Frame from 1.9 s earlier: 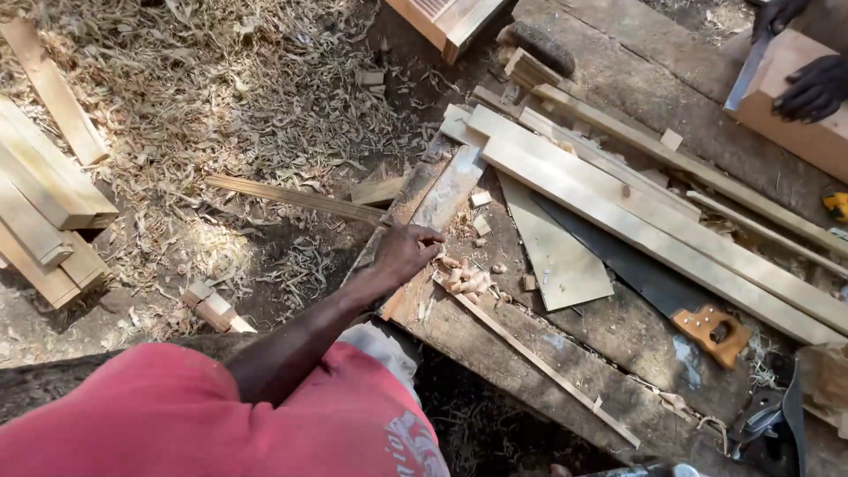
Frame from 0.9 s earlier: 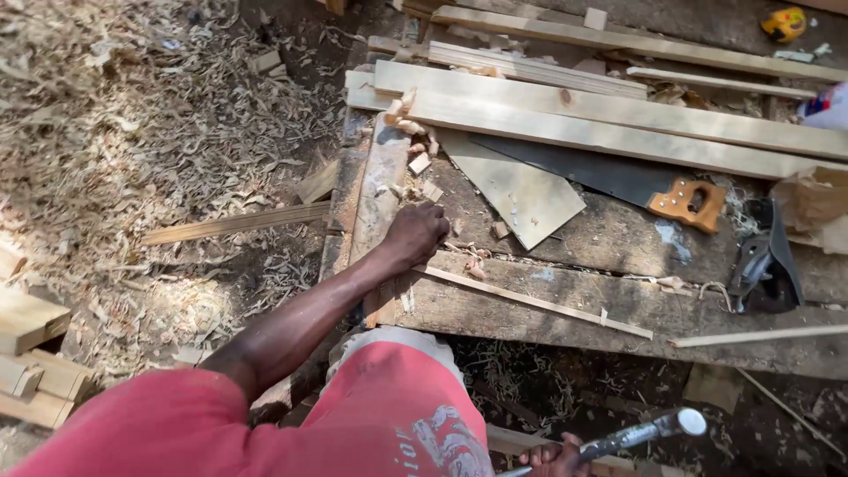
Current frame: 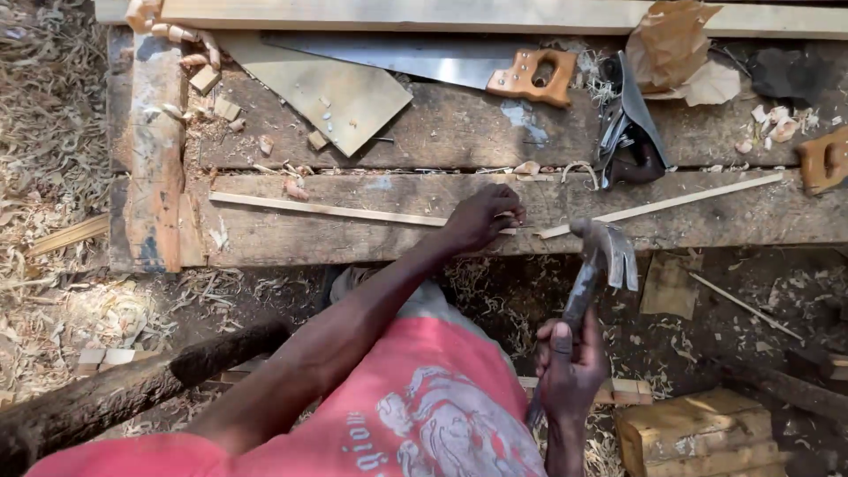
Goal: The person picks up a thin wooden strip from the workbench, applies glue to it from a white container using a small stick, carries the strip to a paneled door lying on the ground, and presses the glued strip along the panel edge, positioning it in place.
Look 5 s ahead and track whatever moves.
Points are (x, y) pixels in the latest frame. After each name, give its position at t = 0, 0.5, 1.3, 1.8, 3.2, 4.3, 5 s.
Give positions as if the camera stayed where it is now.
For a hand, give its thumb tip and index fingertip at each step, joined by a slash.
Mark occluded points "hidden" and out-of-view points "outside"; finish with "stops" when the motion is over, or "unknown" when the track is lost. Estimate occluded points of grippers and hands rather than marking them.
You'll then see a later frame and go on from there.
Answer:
metal claw hammer: (580, 291) (573, 285) (536, 275) (531, 274) (507, 268) (464, 259) (474, 271)
left hand: (520, 222)/(520, 221) (498, 224)/(505, 225) (497, 226)/(509, 233) (494, 220)/(514, 199) (416, 211)/(416, 197) (420, 217)/(425, 217) (310, 136)/(313, 132)
right hand: (563, 328)/(588, 294) (565, 319)/(594, 281) (532, 305)/(551, 275) (525, 307)/(546, 275) (502, 299)/(524, 262) (463, 292)/(482, 249) (472, 300)/(491, 265)

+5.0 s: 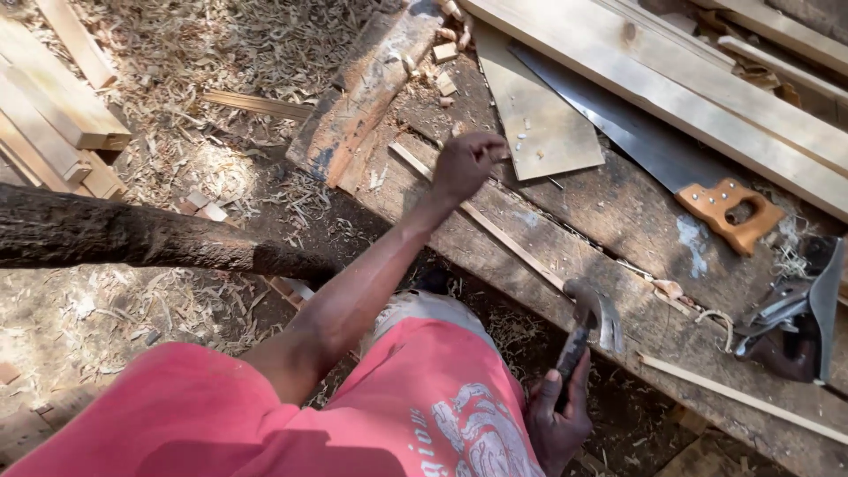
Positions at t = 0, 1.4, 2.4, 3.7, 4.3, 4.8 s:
metal claw hammer: (574, 347) (567, 328) (517, 248) (417, 181) (473, 214) (549, 244)
right hand: (557, 371)/(591, 352) (548, 345)/(582, 326) (502, 276)/(533, 243) (418, 211)/(423, 172) (460, 232)/(485, 200) (524, 267)/(565, 246)

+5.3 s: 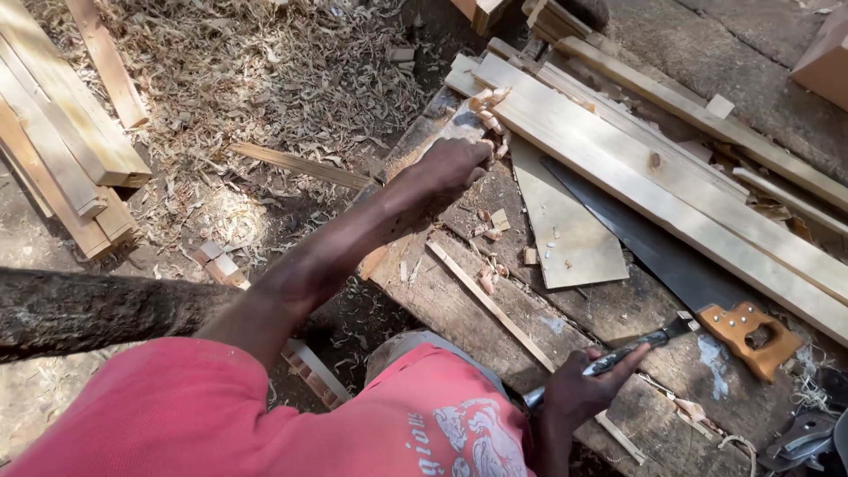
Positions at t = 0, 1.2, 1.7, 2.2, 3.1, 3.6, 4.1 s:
thin wooden strip: (533, 348) (533, 348) (533, 348) (533, 348) (581, 371) (615, 358) (656, 356)
metal claw hammer: (616, 358) (599, 298) stops
left hand: (473, 162)/(481, 159) (435, 217)/(430, 217) (466, 209)/(469, 211) (489, 187)/(485, 191) (434, 166)/(434, 158) (537, 283)/(556, 291) (563, 310)/(584, 329)
right hand: (590, 353)/(650, 344) (486, 210)/(488, 205) (497, 224)/(509, 215) (555, 274)/(559, 267) (595, 411)/(598, 402) (660, 410)/(642, 408) outside

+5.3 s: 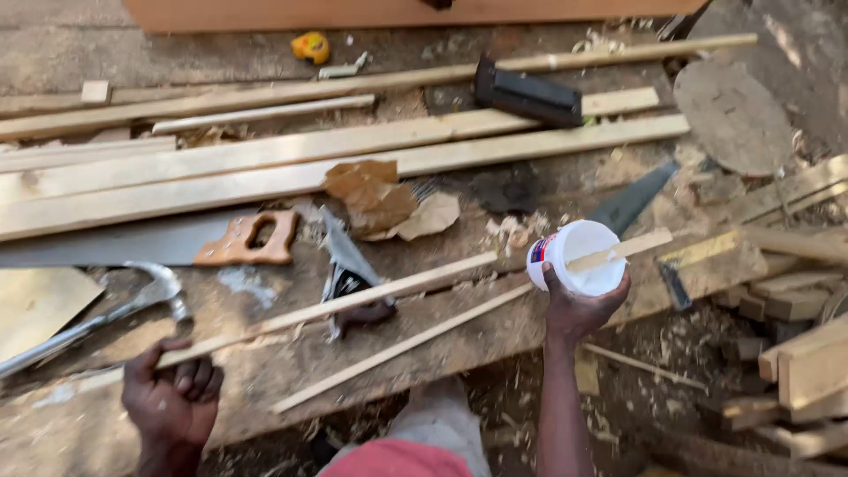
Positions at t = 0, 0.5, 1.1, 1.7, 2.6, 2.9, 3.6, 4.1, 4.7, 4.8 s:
thin wooden strip: (292, 319) (425, 280) (486, 252) (633, 232) (513, 243) (507, 251) (509, 251) (517, 247) stops
white glue container: (578, 260) (591, 161) stops
small wooden glue stick: (620, 250) (620, 250) (620, 250) (650, 129) (683, 161) (684, 167) (685, 183) (585, 208) (571, 210) (572, 209)
left hand: (160, 349)/(184, 348) (363, 367)/(380, 364) (440, 316)/(457, 309) (516, 191)/(531, 214) (457, 285)/(460, 287) (449, 290)/(449, 283) (454, 281)/(416, 280) (449, 301)/(436, 286) (450, 290)/(444, 280) (451, 292)/(443, 281)
right hand: (546, 263)/(626, 268) (563, 200)/(588, 195) (603, 150)/(598, 140) (640, 133)/(629, 130) (681, 173)/(686, 168) unknown

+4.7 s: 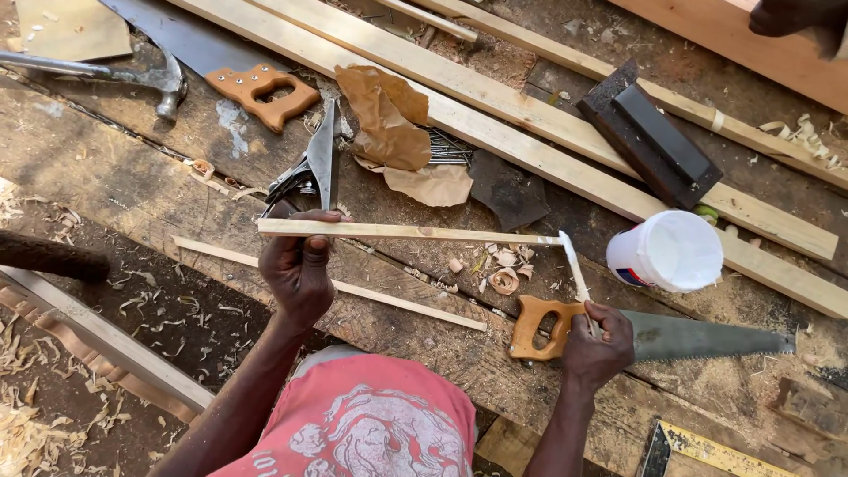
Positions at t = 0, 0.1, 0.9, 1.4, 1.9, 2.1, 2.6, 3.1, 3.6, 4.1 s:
thin wooden strip: (411, 232) (411, 235) (417, 236) (419, 226) (436, 226) (439, 229) (432, 226) (426, 226) (432, 230) (430, 232)
small wooden glue stick: (578, 278) (581, 279) (486, 276) (494, 274) (415, 263) (412, 262) (551, 271) (501, 270) (547, 269) (545, 289)
left hand: (317, 235)/(332, 224) (316, 236)/(331, 225) (327, 240)/(340, 239) (329, 225)/(341, 220) (341, 225)/(355, 219) (346, 227)/(357, 219) (338, 225)/(353, 228) (332, 222)/(350, 222) (333, 225)/(348, 211) (330, 221)/(346, 212)
right hand: (585, 317)/(588, 308) (588, 315)/(591, 308) (508, 335)/(516, 328) (508, 329)/(508, 328) (448, 321)/(450, 327) (440, 314)/(442, 320) (553, 323)/(572, 310) (493, 315)/(513, 295) (545, 313)/(560, 298) (545, 332)/(557, 318)

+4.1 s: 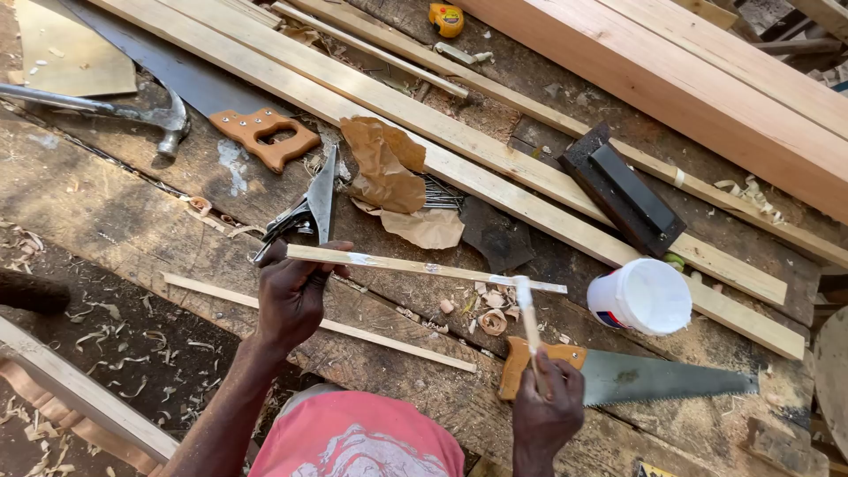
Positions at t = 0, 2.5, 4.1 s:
small wooden glue stick: (530, 325) (679, 337) (661, 327)
left hand: (331, 257)/(347, 248) (346, 275)/(356, 287) (339, 286)/(349, 285)
right hand: (531, 366)/(542, 353) (679, 360)/(689, 363) (526, 439)/(537, 417)

